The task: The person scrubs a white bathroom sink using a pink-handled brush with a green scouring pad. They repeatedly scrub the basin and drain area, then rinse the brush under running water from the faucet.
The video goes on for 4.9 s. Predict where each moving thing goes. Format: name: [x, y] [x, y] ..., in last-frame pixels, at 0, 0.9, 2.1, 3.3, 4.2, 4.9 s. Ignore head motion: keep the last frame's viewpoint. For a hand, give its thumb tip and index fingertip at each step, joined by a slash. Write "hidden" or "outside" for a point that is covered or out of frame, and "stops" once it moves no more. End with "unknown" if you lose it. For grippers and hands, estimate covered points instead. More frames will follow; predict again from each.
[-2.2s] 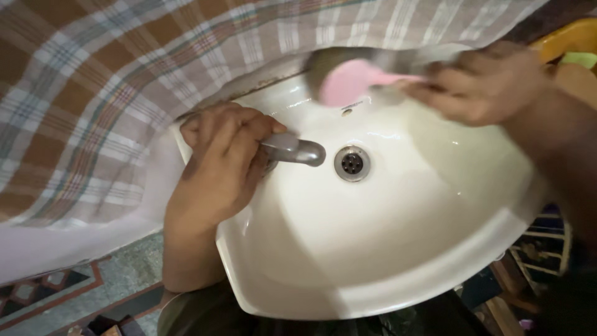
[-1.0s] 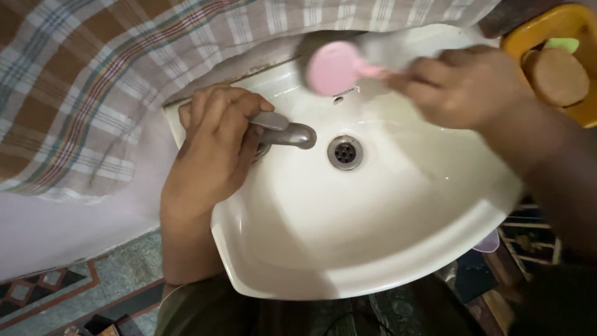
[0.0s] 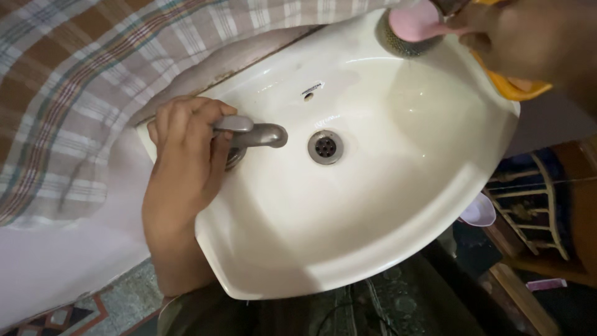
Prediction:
pink-handled scouring brush: [418, 24] [464, 86] [451, 39] [464, 131] [451, 178] [485, 128]
left hand: [229, 134]/[230, 112] [228, 133]/[227, 111] [229, 134]/[227, 113] [214, 130]/[208, 117] [209, 133]/[203, 118] [209, 132]/[201, 116]
right hand: [464, 42]/[458, 29] [519, 108]/[501, 87] [503, 76]/[507, 58] [506, 174]/[500, 156] [524, 209]/[508, 196] [522, 183]/[522, 173]

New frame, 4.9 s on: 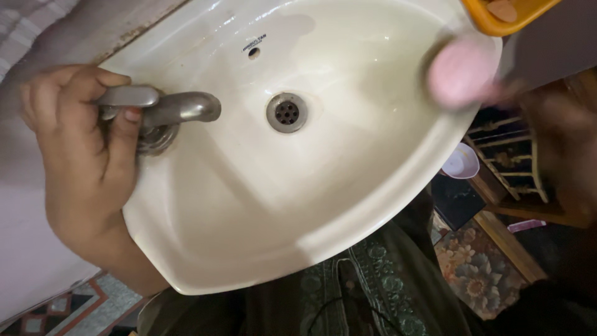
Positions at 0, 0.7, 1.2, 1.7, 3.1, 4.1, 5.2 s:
pink-handled scouring brush: [464, 74] [482, 60] [416, 135] [482, 52] [389, 93] [265, 199] [245, 192]
left hand: [134, 115]/[117, 97] [137, 117]/[122, 98] [139, 110]/[122, 94] [138, 111]/[123, 98] [144, 159]/[69, 125] [136, 164]/[83, 123] [149, 166]/[79, 118]
right hand: [503, 132]/[503, 121] [505, 136]/[487, 127] [492, 144]/[476, 123] [505, 128]/[493, 105] [453, 107]/[443, 94] [332, 154]/[292, 161] [308, 165]/[289, 159]

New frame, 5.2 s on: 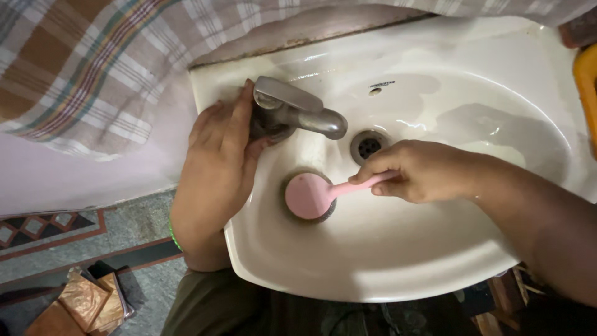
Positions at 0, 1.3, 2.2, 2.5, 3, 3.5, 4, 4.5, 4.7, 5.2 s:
pink-handled scouring brush: [313, 195] [332, 220] [304, 198] [362, 119] [379, 119] [398, 139] [445, 142] [404, 191] [433, 138] [438, 130]
left hand: [267, 142]/[249, 83] [265, 140]/[247, 84] [244, 145]/[252, 89] [249, 138]/[250, 93] stops
right hand: [383, 195]/[364, 183] [378, 194]/[368, 189] [347, 198]/[365, 183] [387, 136]/[405, 129] [406, 130]/[418, 120] [434, 147]/[460, 133] [467, 169]/[486, 160] [453, 205]/[465, 206] [458, 157]/[466, 149] [482, 158]/[479, 152]

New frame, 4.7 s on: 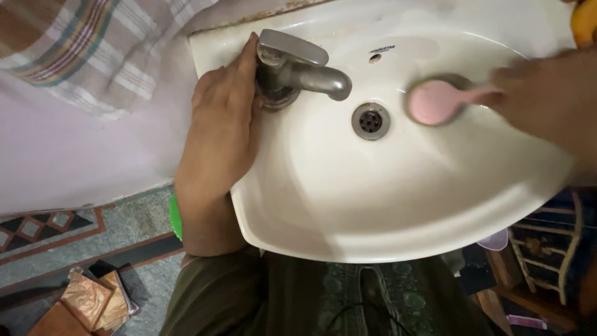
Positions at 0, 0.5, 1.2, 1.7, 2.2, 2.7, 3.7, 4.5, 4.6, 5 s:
pink-handled scouring brush: [437, 101] [442, 94] [400, 76] [328, 173] [440, 123] [356, 115] [444, 121] [451, 122] [419, 152] [359, 174]
right hand: [464, 116]/[472, 110] [488, 118]/[483, 114] [466, 86]/[472, 78] [379, 176]/[393, 178] [471, 139]/[498, 156] [391, 127]/[415, 130] [460, 146]/[490, 155] [472, 155]/[508, 168] [449, 170]/[487, 182] [387, 169]/[438, 181]

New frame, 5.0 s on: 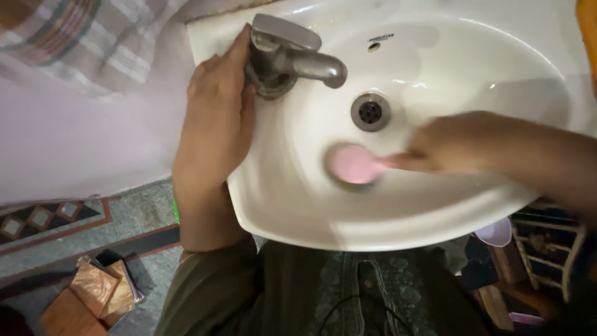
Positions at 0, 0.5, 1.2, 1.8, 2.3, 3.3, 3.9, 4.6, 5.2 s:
pink-handled scouring brush: [358, 164] [352, 110] [378, 94] [450, 11] [354, 32] [345, 100] [333, 105] [339, 109] [342, 109]
metal faucet lever: [286, 32] [286, 32] [286, 32] [286, 32] [286, 32] outside [272, 0] [271, 6] [272, 6]
left hand: [250, 90]/[243, 30] [255, 88]/[242, 28] [256, 90]/[246, 28] [255, 91]/[242, 27] [250, 92]/[236, 29] [281, 6]/outside [282, 15]/outside [281, 31]/outside [281, 31]/outside
right hand: [387, 158]/[438, 171] [384, 126]/[402, 136] [411, 110]/[444, 112] [480, 36]/[510, 19] [397, 39]/[432, 40] [418, 80]/[416, 73] [399, 85]/[406, 80] [401, 86]/[414, 83] [405, 85]/[423, 84]

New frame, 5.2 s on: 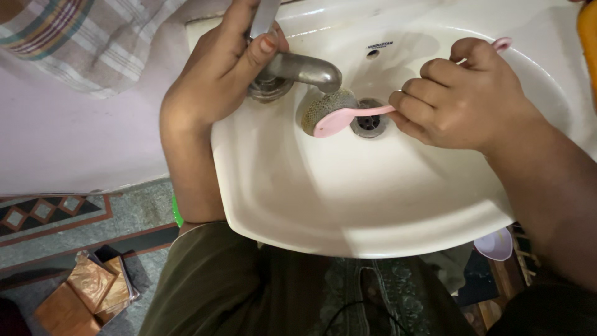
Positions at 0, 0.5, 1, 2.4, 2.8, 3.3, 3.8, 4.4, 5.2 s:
pink-handled scouring brush: [334, 119] [335, 119] [330, 119] [461, 10] [548, 35] [401, 99] [364, 72] [318, 143] [337, 157]
right hand: [397, 99]/[415, 98] [396, 101]/[414, 98] [396, 100]/[414, 95] [496, 70]/[496, 52] [527, 97]/[524, 83] [462, 118]/[453, 103] [450, 63]/[417, 52] [370, 147]/[376, 147] [372, 156]/[386, 150]

